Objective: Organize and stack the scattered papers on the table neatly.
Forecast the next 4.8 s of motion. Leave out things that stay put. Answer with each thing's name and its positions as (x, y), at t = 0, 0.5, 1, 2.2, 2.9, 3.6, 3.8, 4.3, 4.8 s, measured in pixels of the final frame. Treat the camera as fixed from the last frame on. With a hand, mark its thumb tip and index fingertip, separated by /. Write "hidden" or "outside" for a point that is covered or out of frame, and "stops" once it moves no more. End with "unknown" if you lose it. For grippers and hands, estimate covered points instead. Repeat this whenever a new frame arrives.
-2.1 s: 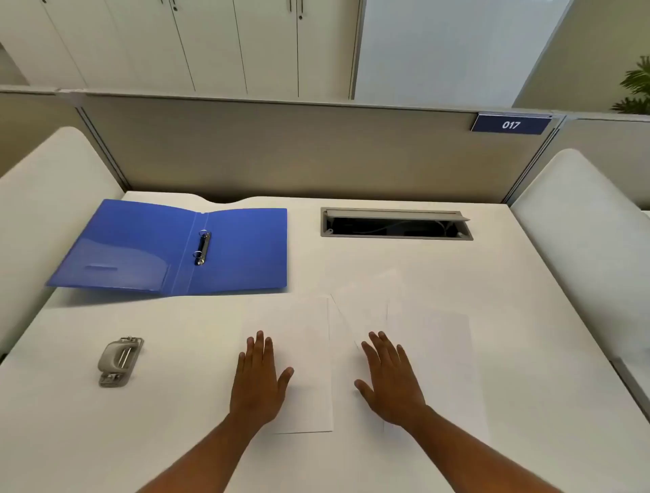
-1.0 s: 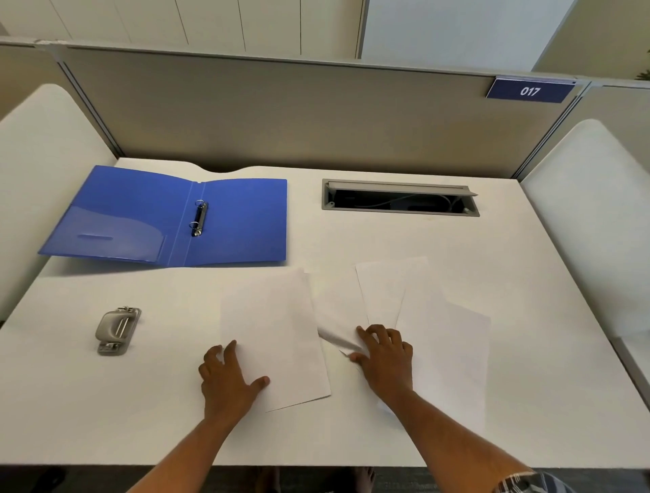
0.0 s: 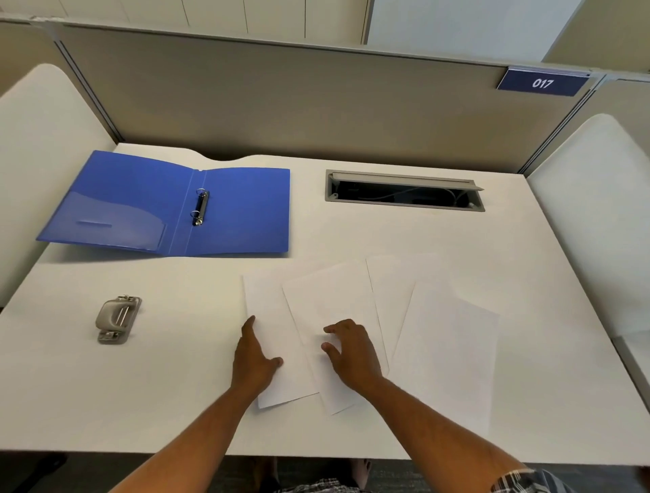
white paper sheet: (335, 330) (317, 333) (316, 335) hidden hidden hidden hidden hidden hidden
white paper sheet: (445, 356) (445, 356) (441, 354) (335, 329) (312, 336) (304, 342) hidden hidden hidden
white paper sheet: (399, 293) (399, 293) (399, 293) (399, 293) (409, 302) (362, 323) (341, 330) (324, 337) (354, 302)
left hand: (282, 359)/(249, 318) (287, 341)/(261, 320) (274, 342)/(260, 324) (291, 329)/(280, 326) (267, 342)/(261, 326) (281, 332)/(274, 324) (293, 323)/(283, 319) (288, 335)/(283, 311) (301, 301)/(290, 275)
right hand: (327, 345)/(329, 330) (312, 352)/(308, 327) (389, 344)/(421, 329) (300, 348)/(308, 314) (377, 347)/(392, 315) (328, 345)/(339, 318) (314, 359)/(322, 330) (357, 328)/(373, 308) (382, 288)/(380, 283)

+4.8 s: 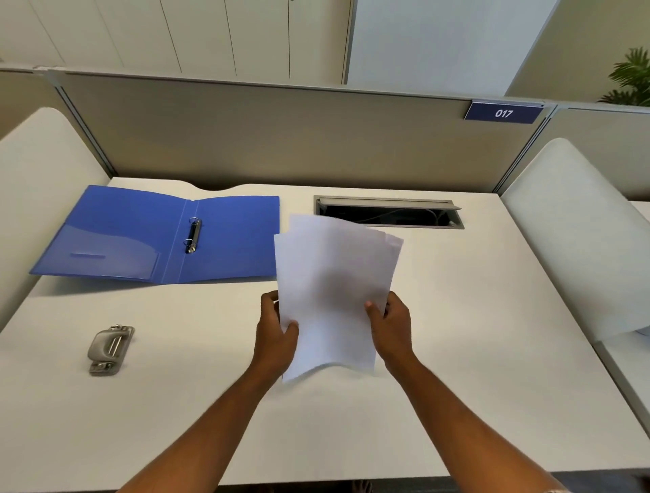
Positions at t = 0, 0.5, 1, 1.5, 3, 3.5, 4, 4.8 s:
white paper sheet: (334, 297) (341, 303) (342, 314) (329, 286) (331, 373) (345, 297) (345, 314) (342, 313)
left hand: (294, 319)/(283, 295) (298, 292)/(286, 279) (305, 309)/(297, 300) (286, 296)/(287, 283) (279, 358)/(267, 353) (279, 313)/(272, 299) (286, 321)/(279, 314) (302, 279)/(303, 265)
right hand: (371, 303)/(369, 298) (374, 303)/(379, 289) (370, 321)/(372, 308) (375, 317)/(410, 310) (374, 361)/(376, 352) (391, 321)/(401, 309) (384, 334)/(391, 322) (362, 299)/(359, 295)

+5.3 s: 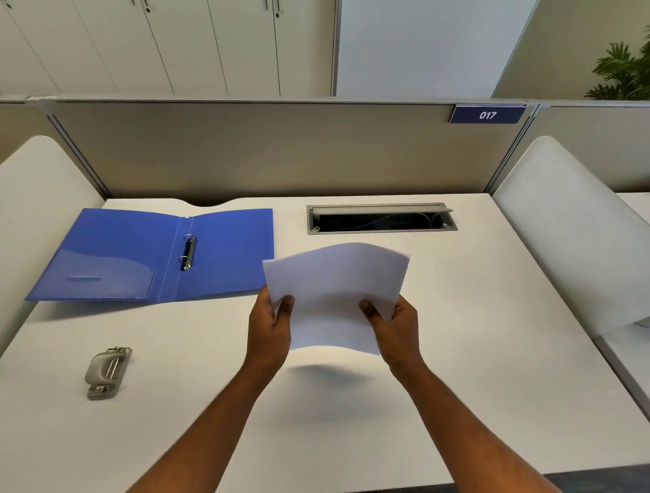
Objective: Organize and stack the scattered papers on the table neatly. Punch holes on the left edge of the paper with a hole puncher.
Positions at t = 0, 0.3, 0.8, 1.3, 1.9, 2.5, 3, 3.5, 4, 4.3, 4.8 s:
white paper sheet: (335, 298) (334, 317) (332, 324) (339, 344) (341, 362) (330, 366) (319, 371) (314, 373) (333, 372) (357, 375) (382, 379)
gray metal hole puncher: (108, 372) (108, 372) (108, 372) (108, 372) (108, 372) (108, 372) (101, 374) (96, 373) (200, 366) (269, 377) (306, 382)
left hand: (288, 296)/(285, 282) (292, 311)/(290, 298) (288, 318)/(289, 309) (292, 342)/(295, 345) (295, 366)/(292, 368) (205, 362)/(208, 357) (98, 366)/(85, 366) (106, 358)/(99, 375) (209, 354)/(197, 369) (277, 363)/(263, 378) (309, 368)/(296, 382)
right hand: (363, 301)/(368, 298) (363, 315)/(365, 311) (364, 327)/(367, 318) (370, 338)/(371, 334) (370, 359)/(371, 355) (357, 363)/(358, 359) (344, 366)/(346, 361) (341, 368)/(342, 363) (361, 373)/(361, 368) (387, 378)/(387, 373) (409, 378)/(408, 373)

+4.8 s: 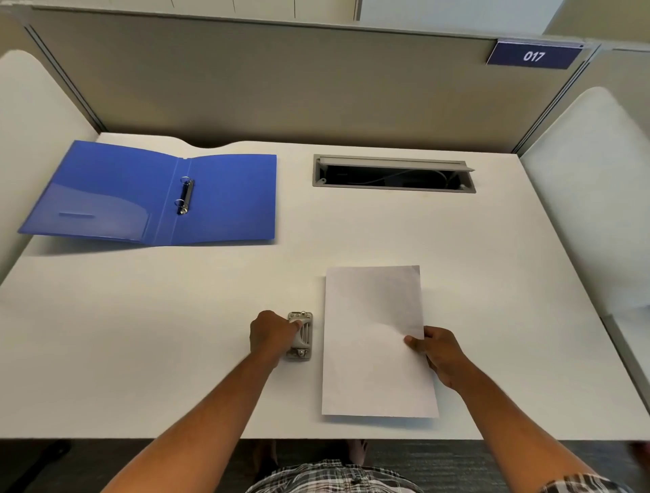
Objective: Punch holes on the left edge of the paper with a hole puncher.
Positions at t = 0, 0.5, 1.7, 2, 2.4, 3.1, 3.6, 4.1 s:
white paper sheet: (376, 338) (364, 343) (349, 343) stops
right hand: (403, 340)/(403, 335) (392, 343)/(392, 338) (378, 342)/(378, 336) stops

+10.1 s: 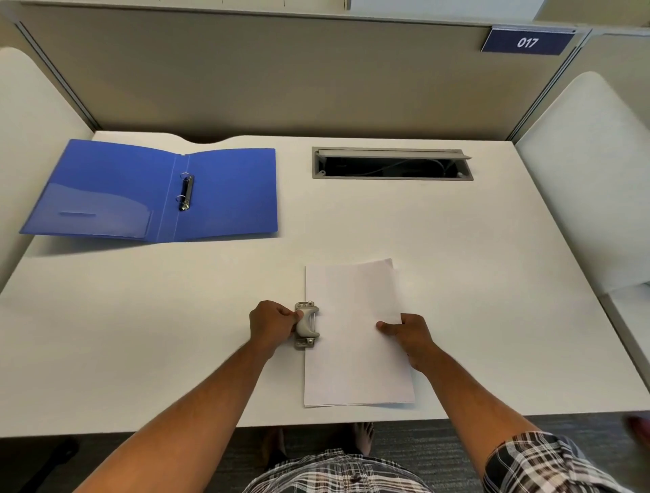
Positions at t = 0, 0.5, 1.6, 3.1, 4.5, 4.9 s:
white paper sheet: (355, 332) (361, 332) (370, 330) (333, 307) (336, 267) (354, 270)
gray metal hole puncher: (306, 324) (306, 325) (277, 323) (148, 325) stops
left hand: (302, 315)/(293, 327) (302, 315)/(293, 327) (274, 316)/(264, 323) (267, 288)/(260, 279) (285, 271)/(284, 274) (311, 269)/(305, 270)
right hand: (375, 328)/(378, 326) (381, 327)/(385, 326) (390, 326)/(393, 325) (355, 305)/(358, 302) (366, 280)/(370, 273) (384, 277)/(387, 275)

